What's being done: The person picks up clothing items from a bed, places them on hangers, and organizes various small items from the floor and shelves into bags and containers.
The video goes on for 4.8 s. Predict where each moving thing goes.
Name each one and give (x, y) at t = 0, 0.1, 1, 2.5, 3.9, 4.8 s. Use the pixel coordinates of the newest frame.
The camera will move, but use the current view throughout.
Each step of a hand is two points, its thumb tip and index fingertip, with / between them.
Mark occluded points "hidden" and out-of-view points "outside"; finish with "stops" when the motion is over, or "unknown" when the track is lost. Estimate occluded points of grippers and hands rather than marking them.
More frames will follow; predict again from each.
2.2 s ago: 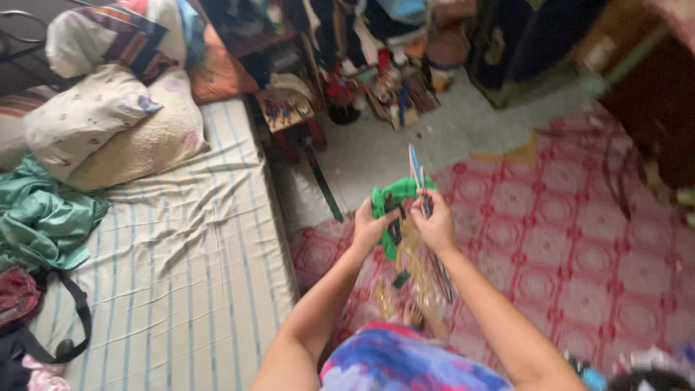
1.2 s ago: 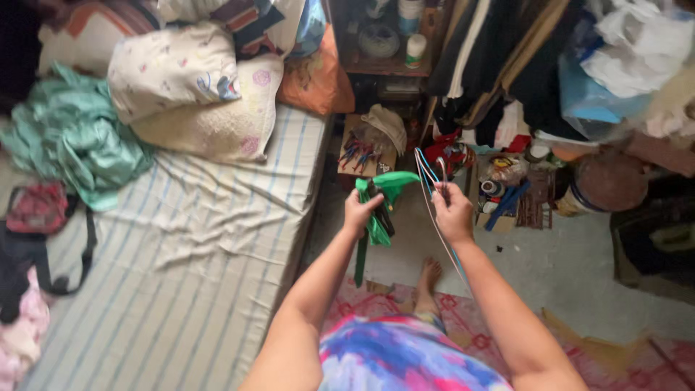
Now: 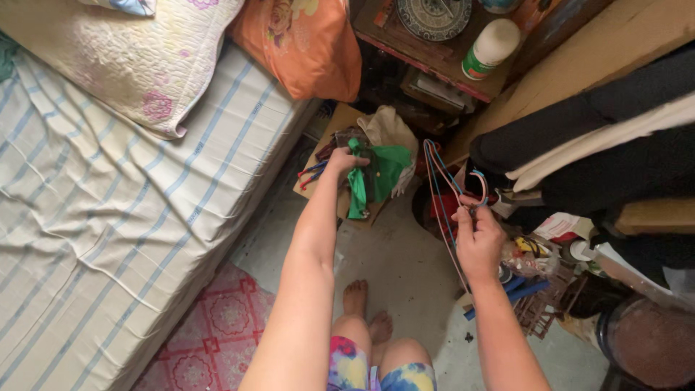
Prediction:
bunch of wire hangers: (453, 206) (452, 202) (472, 216) hidden hidden hidden
left hand: (366, 163)/(365, 154) (361, 161)/(355, 153) (353, 156)/(345, 134) outside outside (395, 280)/(394, 271)
right hand: (462, 207)/(462, 199) (462, 205)/(462, 198) (482, 226)/(487, 212) unknown

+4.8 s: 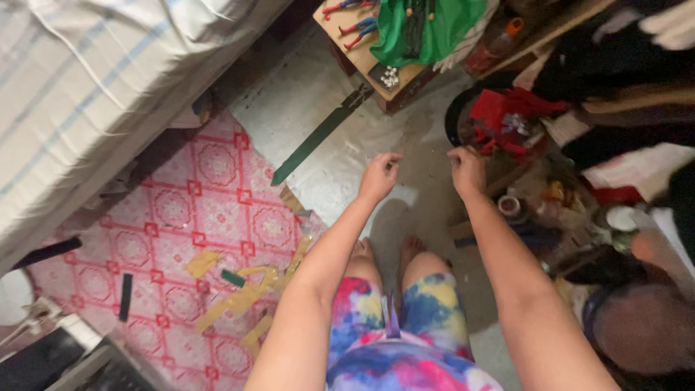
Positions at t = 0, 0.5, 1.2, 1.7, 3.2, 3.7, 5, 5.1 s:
small white bead: hidden (437, 154) (409, 103) hidden hidden hidden hidden hidden
left hand: (396, 167)/(398, 158) (402, 162)/(407, 154) (388, 124)/(386, 116) (393, 89)/(377, 62) (391, 59)/(394, 47) (395, 56)/(398, 44) (334, 152)/(332, 149) (326, 157)/(325, 158)
right hand: (455, 161)/(452, 156) (439, 154)/(438, 151) (407, 107)/(413, 105) (384, 71)/(388, 70) (395, 165)/(399, 130) (397, 166)/(398, 130) (337, 139)/(337, 128) (331, 144)/(330, 132)

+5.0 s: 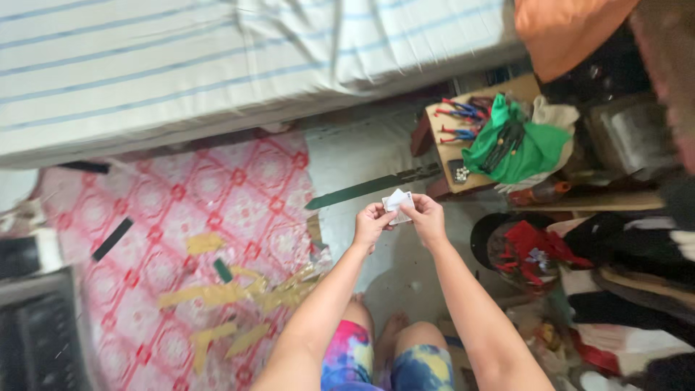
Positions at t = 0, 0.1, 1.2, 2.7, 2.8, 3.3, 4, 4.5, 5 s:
white paper scrap: (399, 204) (394, 208) outside outside outside hidden hidden hidden hidden
left hand: (393, 213)/(391, 210) (390, 215)/(387, 214) outside outside outside outside outside outside outside
right hand: (403, 205)/(405, 196) (401, 207)/(403, 198) outside outside outside outside outside outside outside

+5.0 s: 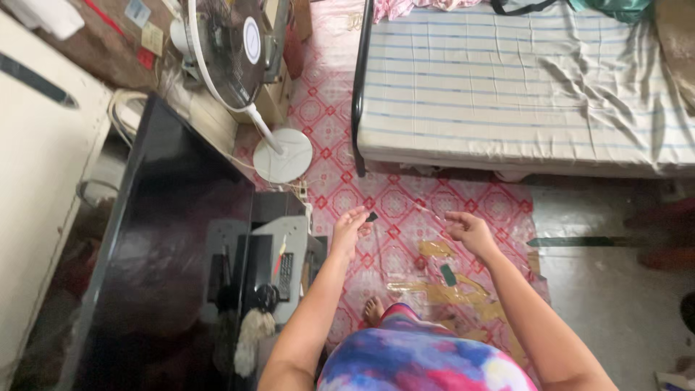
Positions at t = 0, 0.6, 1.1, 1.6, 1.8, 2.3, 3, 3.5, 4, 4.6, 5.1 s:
left hand: (362, 214)/(362, 208) (347, 119)/(345, 117) (317, 60)/(316, 58) (327, 11)/(328, 10) (334, 2)/(335, 1) outside (408, 24)/(411, 28) (420, 41)/(424, 45) (387, 12)/(390, 15) outside outside
right hand: (448, 229)/(446, 215) (418, 137)/(416, 127) (361, 61)/(359, 55) (355, 11)/(357, 5) (371, 2)/outside (394, 0)/outside (394, 68)/(406, 76) (413, 73)/(426, 75) (402, 45)/(415, 46) outside outside

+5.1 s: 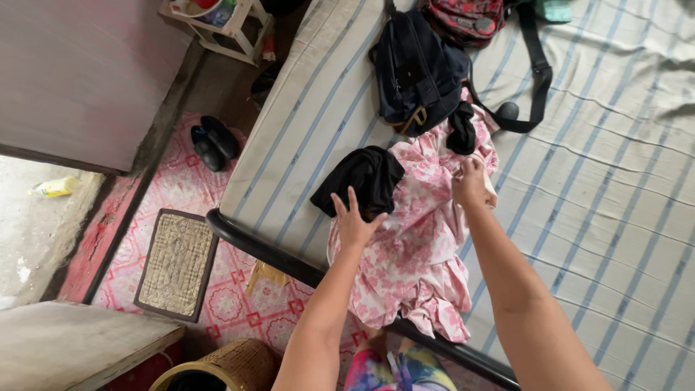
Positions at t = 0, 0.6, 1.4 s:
black and yellow garment: (361, 182) (336, 183) (381, 190)
left hand: (386, 216)/(348, 188) (310, 160)/(315, 158) (362, 229)/(323, 183)
right hand: (457, 175)/(460, 155) (456, 152)/(460, 147) (373, 180)/(360, 183)

